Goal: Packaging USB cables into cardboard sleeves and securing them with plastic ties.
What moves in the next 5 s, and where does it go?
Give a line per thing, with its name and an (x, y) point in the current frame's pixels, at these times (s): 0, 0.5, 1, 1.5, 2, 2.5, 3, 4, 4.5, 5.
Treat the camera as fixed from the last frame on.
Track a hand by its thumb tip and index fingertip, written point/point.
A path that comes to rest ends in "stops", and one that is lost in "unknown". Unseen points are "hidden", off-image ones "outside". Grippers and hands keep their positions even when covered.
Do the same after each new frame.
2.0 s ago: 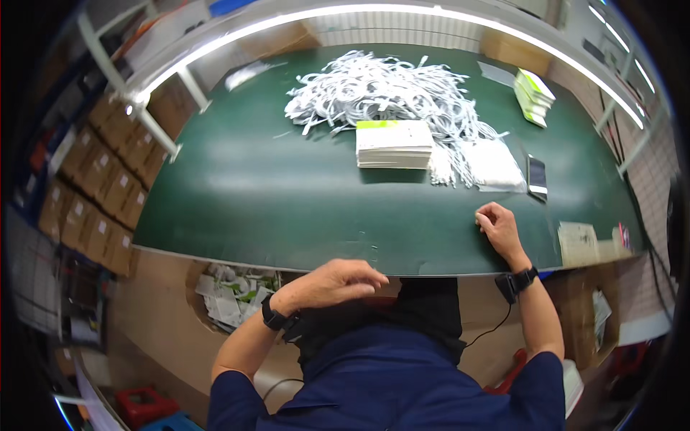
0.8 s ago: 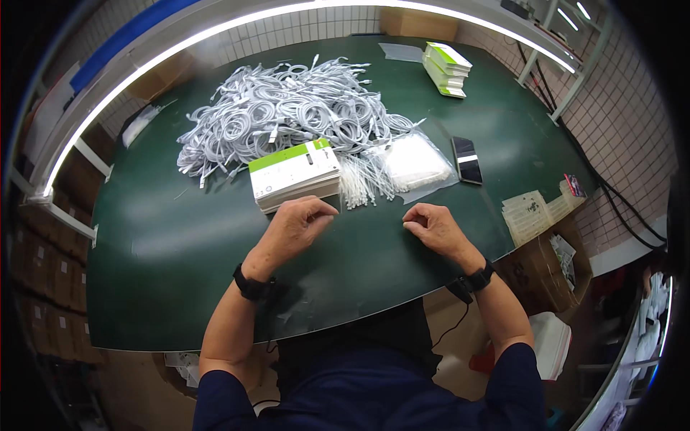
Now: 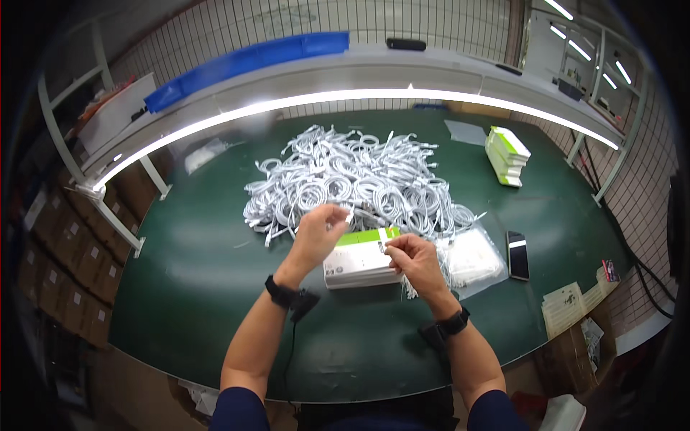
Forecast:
black glasses case: (405, 44) (405, 44) (410, 42) (422, 70) (394, 272) (365, 255) (371, 266) (368, 259) stops
left hand: (343, 223)/(344, 216) (425, 315)/(434, 307) (416, 326)/(427, 318) (369, 258)/(371, 225) (370, 267)/(384, 261) (360, 260)/(360, 247) (367, 271)/(367, 254) (352, 255)/(342, 237) (358, 280)/(364, 255) (357, 283)/(364, 258)
right hand: (388, 249)/(387, 248) (451, 73)/(449, 69) (406, 50)/(409, 35) (428, 81)/(423, 68) (398, 272)/(388, 261) (373, 259)/(369, 237) (375, 274)/(375, 245) (371, 282)/(383, 234) (365, 288)/(379, 240) (364, 290)/(379, 239)

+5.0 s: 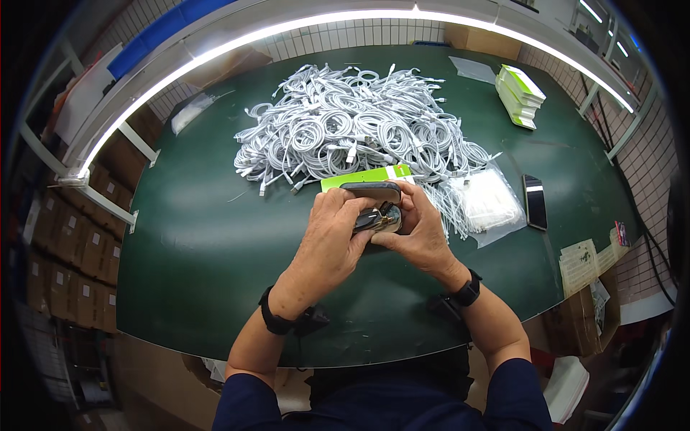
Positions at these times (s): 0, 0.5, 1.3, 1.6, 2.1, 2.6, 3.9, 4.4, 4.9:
black glasses case: (376, 205) (375, 207) (379, 202) (384, 204) outside outside hidden hidden hidden
metal-framed eyeglasses: (376, 219) (370, 221) (361, 219) (344, 201) (364, 223) (378, 241) (350, 214) (350, 226) (344, 220)
left hand: (364, 232)/(370, 203) (360, 238)/(356, 222) (361, 239)/(348, 230) (353, 220)/(340, 213) (373, 247)/(358, 238) (388, 266)/(373, 253) (360, 215)/(347, 207) (384, 241)/(382, 234) (379, 241)/(380, 238)
right hand: (373, 241)/(387, 181) (374, 241)/(385, 183) (382, 224)/(391, 180) (388, 220)/(390, 191) outside outside (407, 201)/(398, 184) (385, 240)/(388, 212) (394, 224)/(391, 208)

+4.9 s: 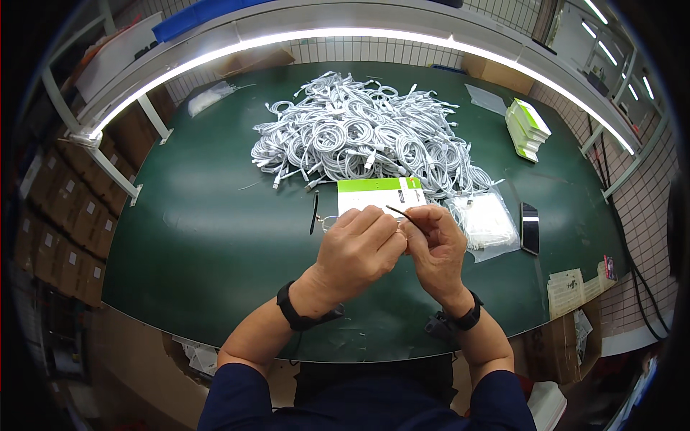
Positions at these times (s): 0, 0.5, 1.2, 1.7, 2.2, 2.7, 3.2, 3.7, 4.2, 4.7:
metal-framed eyeglasses: (361, 220) (397, 221) (398, 219) (389, 225) (385, 226) (391, 232) (371, 238) (351, 239) (371, 245) (380, 261)
left hand: (392, 243)/(394, 239) (402, 248)/(407, 243) (355, 203)/(362, 183) (358, 207)/(368, 190) (350, 212)/(380, 183) (353, 248)/(384, 208) (366, 229)/(372, 207) (328, 189)/(336, 191) (368, 195)/(375, 184) (385, 208)/(391, 200)
right hand: (405, 229)/(405, 214) (446, 212)/(434, 192) (444, 205)/(433, 188) (428, 208)/(414, 198) (421, 212)/(415, 211) (425, 209)/(421, 210) (402, 223)/(400, 227) (390, 229)/(389, 230) (398, 252)/(396, 243) (408, 254)/(409, 250)

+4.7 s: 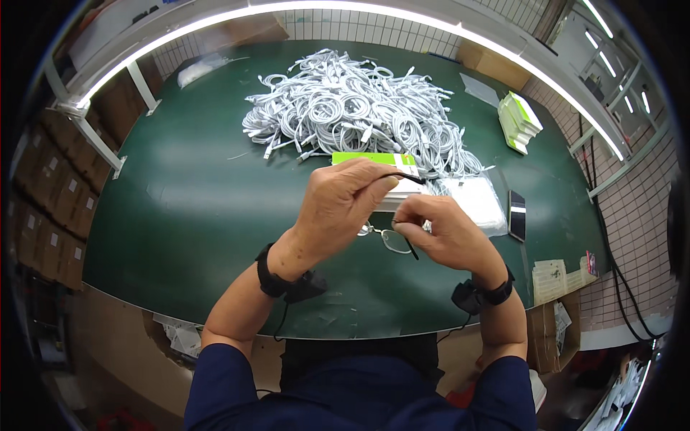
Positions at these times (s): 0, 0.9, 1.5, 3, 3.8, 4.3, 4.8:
metal-framed eyeglasses: (378, 231) (387, 216) (437, 363) hidden hidden hidden hidden
left hand: (389, 175)/(395, 168) (382, 169)/(391, 165) (271, 391)/(305, 346) outside/(412, 395) outside outside outside
right hand: (405, 226)/(406, 222) (439, 184)/(439, 185) (569, 388)/(561, 380) (590, 409)/(612, 390) (583, 397)/(606, 377) (585, 389)/(604, 372) (589, 378)/(606, 364)

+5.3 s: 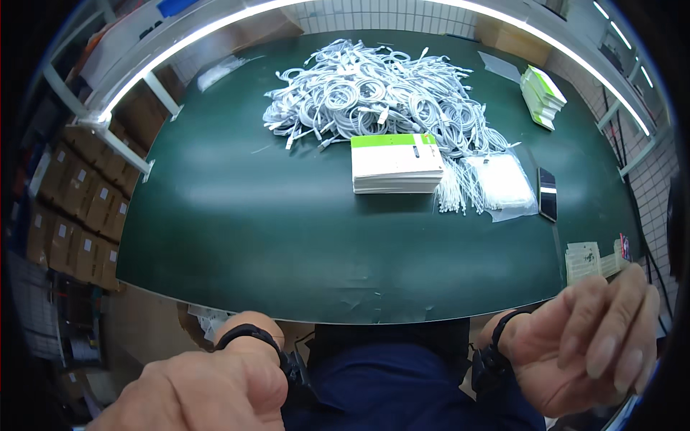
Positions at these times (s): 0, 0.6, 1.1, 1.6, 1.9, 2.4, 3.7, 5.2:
coiled white USB cable: hidden hidden hidden hidden hidden (330, 94) (425, 155) (414, 174)

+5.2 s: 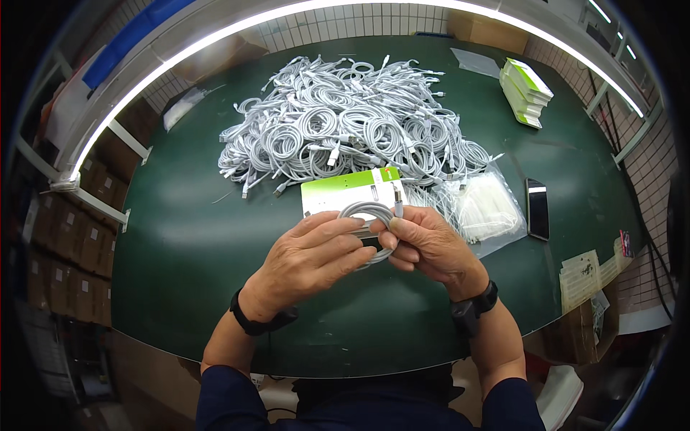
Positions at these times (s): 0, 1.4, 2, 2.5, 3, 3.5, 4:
coiled white USB cable: (367, 231) (360, 250) (364, 258) (371, 222) (359, 214) (363, 227) (361, 235)
left hand: (356, 261)/(369, 250) (359, 255)/(366, 230) (366, 255)/(374, 245) (331, 234)/(310, 192) (374, 264)/(387, 230) (373, 268)/(382, 256) (359, 276)/(378, 269)
right hand: (395, 217)/(375, 228) (378, 246)/(368, 260) (376, 265)/(378, 281) (393, 220)/(381, 240) (390, 215)/(374, 193) (388, 245)/(384, 183) (370, 270)/(361, 243)

